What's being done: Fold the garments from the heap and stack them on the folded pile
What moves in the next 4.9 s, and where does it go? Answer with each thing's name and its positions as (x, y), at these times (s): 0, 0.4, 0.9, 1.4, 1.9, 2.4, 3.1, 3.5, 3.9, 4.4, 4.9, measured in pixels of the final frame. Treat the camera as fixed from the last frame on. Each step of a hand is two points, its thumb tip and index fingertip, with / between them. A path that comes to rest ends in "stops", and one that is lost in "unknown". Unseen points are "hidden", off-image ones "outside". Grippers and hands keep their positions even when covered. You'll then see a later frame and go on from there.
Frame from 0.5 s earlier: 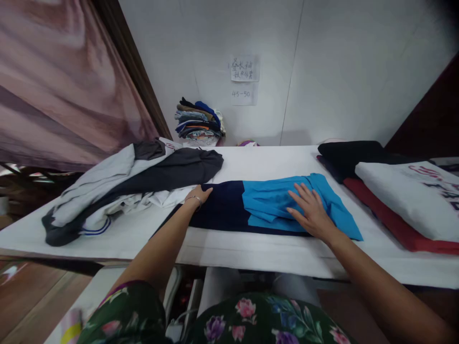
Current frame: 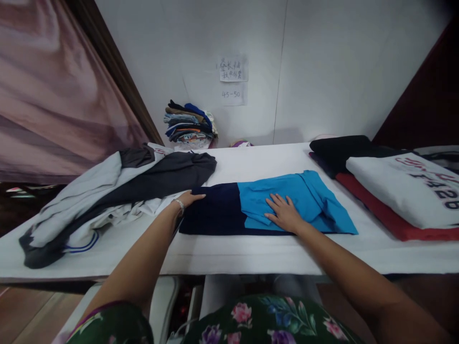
left hand: (209, 196)/(203, 196) (206, 198)/(199, 187) (212, 194)/(207, 182) (249, 228)/(252, 216) (248, 221)/(248, 222) (258, 221)/(263, 205) (263, 218)/(261, 208) (262, 217)/(259, 214) (268, 208)/(268, 196) unknown
right hand: (265, 215)/(265, 200) (261, 208)/(262, 192) (260, 213)/(258, 201) (299, 226)/(292, 220) (297, 227)/(291, 228) (282, 222)/(278, 214) (271, 220)/(268, 211) (267, 222)/(266, 216) (268, 225)/(266, 218) (339, 229)/(338, 213) (332, 225)/(324, 218)

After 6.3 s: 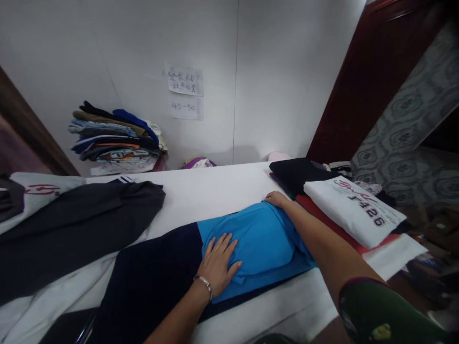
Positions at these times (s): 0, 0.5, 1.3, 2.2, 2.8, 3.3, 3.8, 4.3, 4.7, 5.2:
navy and turquoise long-sleeved top: (222, 260) (220, 263) (229, 274) (229, 274) (229, 274) (229, 274) (229, 274) (229, 274) (229, 274) (226, 269)
left hand: (239, 263)/(239, 241) (238, 261)/(238, 240) (240, 260)/(237, 239) (240, 258)/(237, 239) (240, 260)/(236, 241) (237, 259)/(227, 241) (186, 239)/(174, 234) (191, 236)/(178, 230) (233, 251)/(225, 234) (230, 248)/(223, 232)
right hand: (264, 200)/(265, 201) (262, 203)/(260, 200) (275, 222)/(275, 208) (271, 228)/(272, 213) (270, 227)/(272, 213) (264, 224)/(264, 211) (264, 228)/(262, 215) (263, 227)/(264, 213) (264, 225)/(264, 213) (301, 217)/(299, 216)

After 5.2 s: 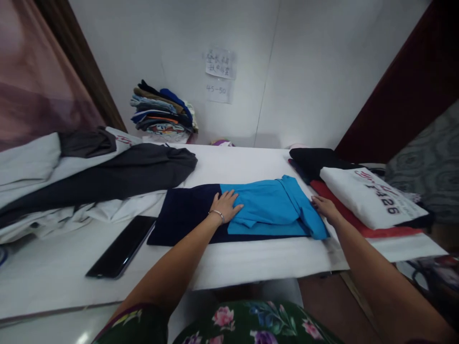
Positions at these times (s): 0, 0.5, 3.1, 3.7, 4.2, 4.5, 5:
navy and turquoise long-sleeved top: (240, 210) (242, 211) (235, 213) (285, 209) (301, 219) (305, 216) (298, 213)
left hand: (243, 204)/(239, 194) (241, 204)/(238, 193) (171, 190)/(169, 190) (283, 155)/(273, 144) (329, 187)/(318, 179) (324, 204)/(319, 192) (287, 214)/(280, 198)
right hand: (310, 195)/(309, 197) (305, 201)/(305, 199) (246, 219)/(243, 204) (269, 199)/(263, 195) unknown

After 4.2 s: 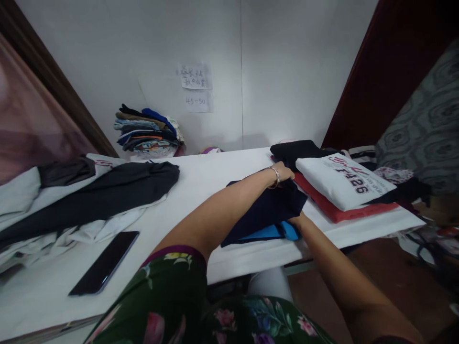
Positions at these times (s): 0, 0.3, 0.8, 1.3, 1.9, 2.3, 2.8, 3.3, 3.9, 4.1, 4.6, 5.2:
navy and turquoise long-sleeved top: (264, 212) (269, 210) (269, 208) (263, 210) (263, 212) (262, 212) (261, 209) (261, 210) (262, 209) (260, 210) (230, 201) (232, 199)
left hand: (295, 178)/(288, 172) (293, 195)/(291, 184) (262, 210)/(258, 196) (246, 180)/(242, 187) (250, 183)/(244, 187) (258, 183)/(252, 188) (251, 175)/(251, 178) (267, 213)/(265, 198) (229, 198)/(222, 192) (238, 201)/(233, 200) (209, 195)/(200, 192) (217, 226)/(218, 212)

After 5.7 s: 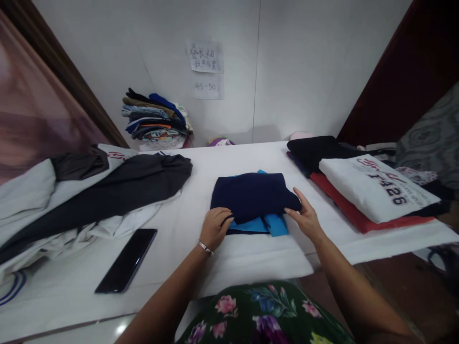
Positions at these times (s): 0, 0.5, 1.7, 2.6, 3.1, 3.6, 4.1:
left hand: (232, 217)/(234, 215) (234, 225)/(235, 213) (262, 225)/(257, 228) (247, 221)/(250, 225) (245, 225)/(260, 233) (239, 215)/(229, 200) (242, 194)/(231, 185)
right hand: (286, 208)/(294, 187) (289, 216)/(293, 196) (261, 176)/(261, 179) (256, 173)/(256, 174) (254, 173)/(254, 170) (262, 203)/(261, 188) (260, 180)/(263, 173)

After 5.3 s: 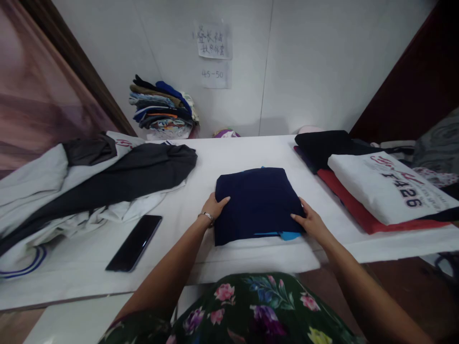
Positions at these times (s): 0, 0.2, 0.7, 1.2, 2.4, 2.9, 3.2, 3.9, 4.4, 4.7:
navy and turquoise long-sleeved top: (257, 204) (256, 204) (259, 205) (256, 206) (258, 207) (256, 194) (261, 130) (260, 210) stops
left hand: (229, 198)/(221, 194) (233, 187)/(224, 177) (246, 177)/(240, 175) (259, 187)/(253, 178) (229, 191)/(228, 196) (227, 183)/(226, 181) (219, 153)/(211, 132) (220, 210)/(232, 205) (251, 221)/(251, 201) (255, 224)/(250, 202)
right hand: (292, 214)/(296, 195) (285, 208)/(288, 188) (258, 219)/(257, 201) (266, 190)/(269, 177) (284, 189)/(279, 193) (281, 184)/(280, 183) (296, 149)/(296, 140) (293, 193)/(287, 186) (277, 194)/(280, 181) (286, 198)/(283, 190)

